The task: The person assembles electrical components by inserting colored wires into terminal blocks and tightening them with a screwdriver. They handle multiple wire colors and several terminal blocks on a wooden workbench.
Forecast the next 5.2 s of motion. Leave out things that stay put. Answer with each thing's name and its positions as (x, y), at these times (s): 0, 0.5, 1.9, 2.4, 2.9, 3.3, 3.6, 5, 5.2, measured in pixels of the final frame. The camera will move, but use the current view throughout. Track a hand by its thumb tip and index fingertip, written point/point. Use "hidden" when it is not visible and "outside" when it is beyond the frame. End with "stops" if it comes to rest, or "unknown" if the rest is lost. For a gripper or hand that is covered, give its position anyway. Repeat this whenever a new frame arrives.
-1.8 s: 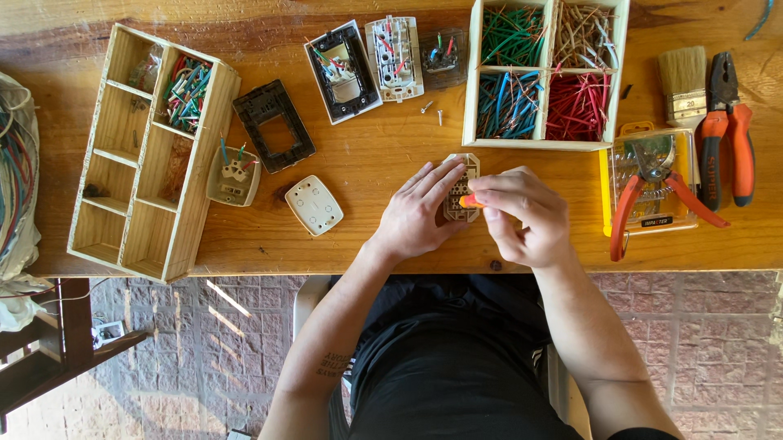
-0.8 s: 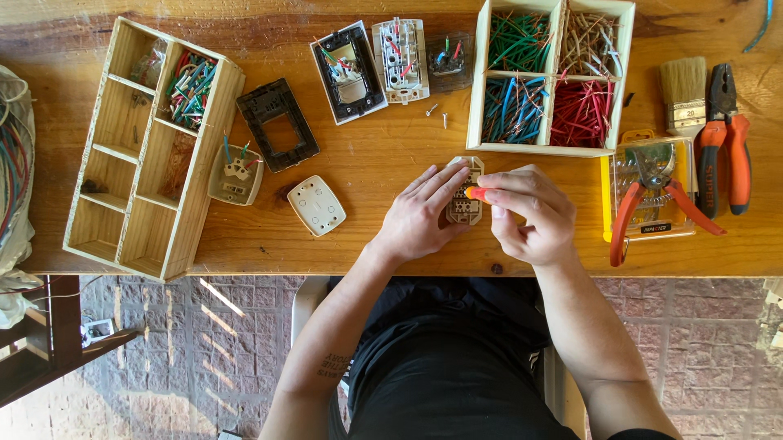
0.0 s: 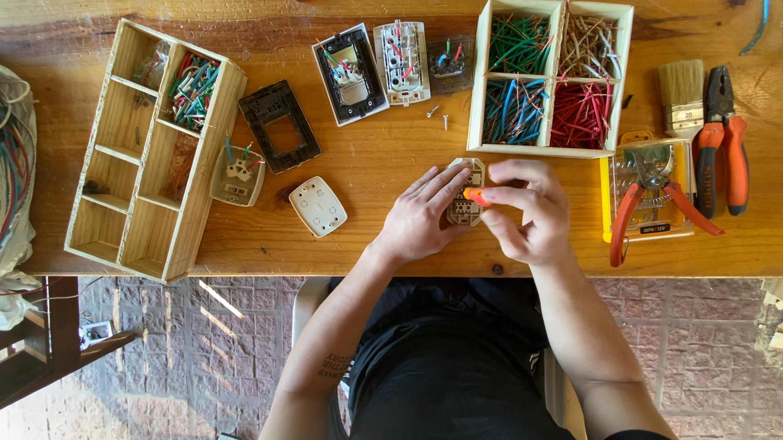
red and yellow screwdriver: (476, 196) (479, 191) (483, 195) (499, 191) (491, 187) (484, 189) (486, 191) (488, 189) (522, 201)
left hand: (471, 231)/(469, 169) (470, 231)/(469, 169) (469, 230)/(470, 170) (464, 223)/(453, 156) (461, 222)/(451, 155) (461, 223)/(451, 155) (463, 223)/(453, 155) (463, 224)/(458, 157) (463, 223)/(458, 159)
right hand: (486, 210)/(484, 192) (488, 199)/(489, 188) (485, 207)/(492, 191) (508, 205)/(520, 197) (505, 201)/(503, 194) (500, 206)/(492, 203) (506, 209)/(495, 201) (498, 201)/(495, 200) (543, 219)/(550, 216)

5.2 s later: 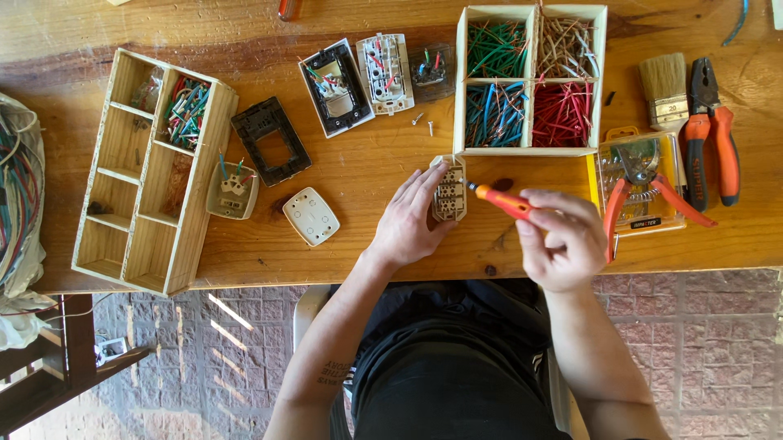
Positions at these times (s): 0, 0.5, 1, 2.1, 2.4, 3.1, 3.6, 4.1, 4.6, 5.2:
short blue wire with stripped end: hidden hidden hidden (494, 92) (498, 102) (488, 103) (460, 117) (444, 133) (481, 181) (456, 205)
curved blue wire: hidden hidden hidden (509, 90) (515, 90) (529, 90) (538, 90) (522, 125) (518, 120) (518, 120)
left hand: (454, 225)/(443, 163) (459, 226)/(444, 165) (460, 226)/(446, 165) (471, 148)/(464, 121) (493, 112)/(486, 96) (477, 116)/(480, 109) (459, 125)/(463, 117) (451, 143)/(449, 134) (472, 190)/(480, 183) (455, 204)/(450, 200)
right hand: (524, 217)/(530, 215) (518, 217)/(521, 213) (530, 122)/(536, 117) (555, 95)/(555, 102) (543, 107)/(543, 111) (495, 101)/(493, 94) (543, 67)/(545, 59) (492, 132)/(490, 111) (503, 151)/(503, 152) (455, 224)/(456, 197)

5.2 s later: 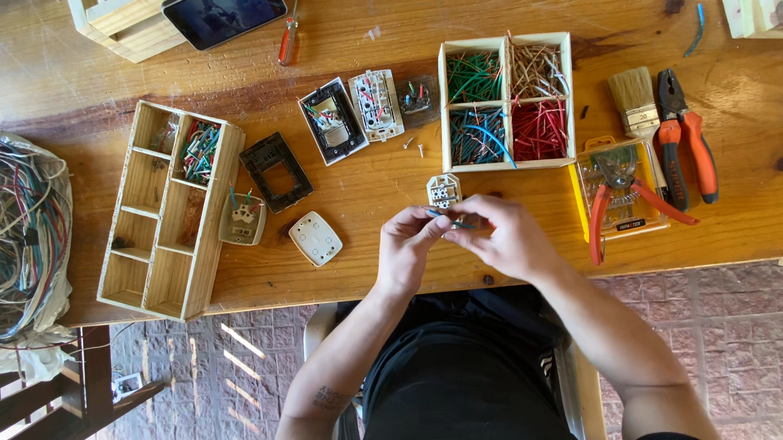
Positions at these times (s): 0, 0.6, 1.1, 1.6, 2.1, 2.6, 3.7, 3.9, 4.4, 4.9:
short blue wire with stripped end: (447, 219) (459, 232) (457, 235) (474, 234) (469, 236) (472, 236) (469, 236) (469, 235) (471, 236) (478, 240)
left hand: (446, 218)/(442, 215) (434, 230)/(442, 226) (437, 228)/(436, 232) (444, 230)/(436, 232) (445, 231)/(437, 233) (440, 229)/(436, 233) (448, 227)/(445, 235) (447, 227)/(444, 233) (448, 231)/(442, 235) (453, 234)/(445, 237)
right hand: (446, 236)/(445, 211) (473, 239)/(467, 237) (473, 239)/(472, 250) (477, 239)/(476, 231) (485, 236)/(486, 241) (495, 226)/(506, 262) (484, 232)/(488, 249) (485, 236)/(486, 238) (484, 237)/(481, 228) (500, 243)/(493, 242)

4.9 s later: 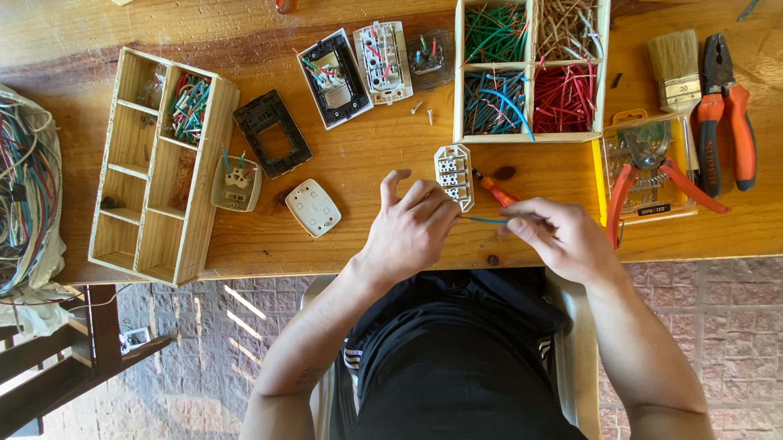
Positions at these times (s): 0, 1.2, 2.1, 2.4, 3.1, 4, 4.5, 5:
short blue wire with stripped end: (486, 220) (486, 221) (496, 211) (490, 215) (491, 224) (502, 233) (502, 233) (511, 240)
left hand: (460, 212)/(451, 215) (453, 214)/(439, 216) (444, 203)/(432, 208) (433, 199)/(421, 203) (437, 213)/(425, 213) (439, 215)/(430, 219) (441, 215)/(431, 217) (461, 215)/(449, 216)
right hand: (510, 224)/(502, 222) (510, 224)/(503, 228) (524, 215)/(519, 244) (520, 211)/(518, 211) (512, 230)/(516, 223) (539, 223)/(502, 245) (521, 241)/(522, 246) (528, 245)/(519, 243)

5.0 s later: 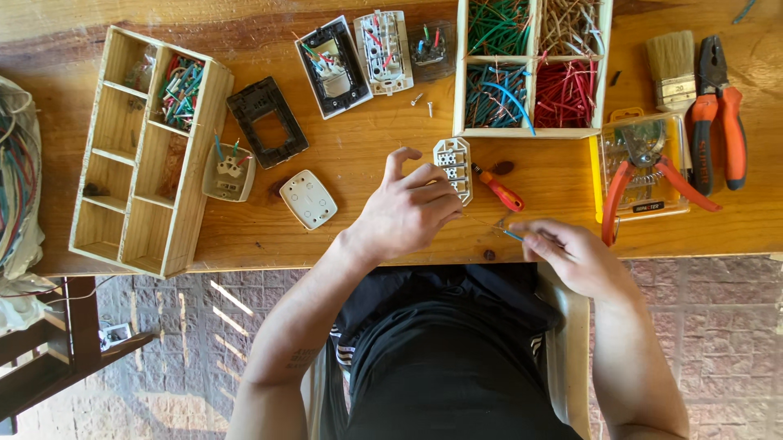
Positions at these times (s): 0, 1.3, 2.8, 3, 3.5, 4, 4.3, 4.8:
short blue wire with stripped end: (510, 235) (505, 238) (490, 226) (485, 226) (478, 219) stops
left hand: (462, 208)/(450, 209) (465, 212)/(443, 154) stops
right hand: (526, 239)/(517, 238) (513, 251)/(521, 250) (494, 237)/(505, 240) (490, 237)/(500, 245) (483, 231)/(494, 241) (486, 229)/(495, 236) (490, 229)/(497, 239) (493, 226)/(501, 238)

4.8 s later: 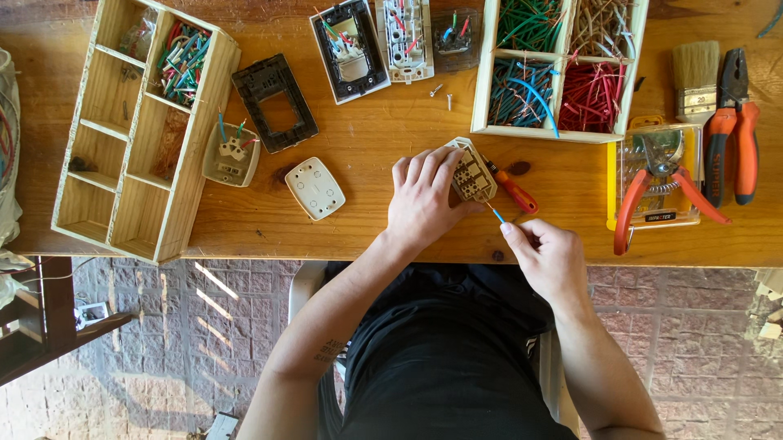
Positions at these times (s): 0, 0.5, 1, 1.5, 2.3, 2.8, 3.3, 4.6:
red and yellow screwdriver: (513, 187) (513, 187) (513, 187) (513, 187) (513, 187) (513, 187) (509, 193) (496, 162)
short blue wire with stripped end: (497, 215) (493, 209) (490, 201) (485, 194) (481, 193) (479, 191) (466, 216) (466, 216)
left hand: (482, 212)/(460, 151) (482, 209)/(460, 150) (480, 211)/(462, 151) (479, 210)/(464, 149) (479, 210)/(460, 148) (478, 209)/(460, 147) (464, 218)/(457, 141) (449, 216)/(461, 150)
right hand: (506, 227)/(513, 239) (501, 221)/(505, 231) (499, 215)/(504, 228) (491, 206)/(493, 223) (484, 199)/(492, 202) (481, 193)/(492, 200) (508, 213)/(522, 193) (494, 163)/(507, 139)

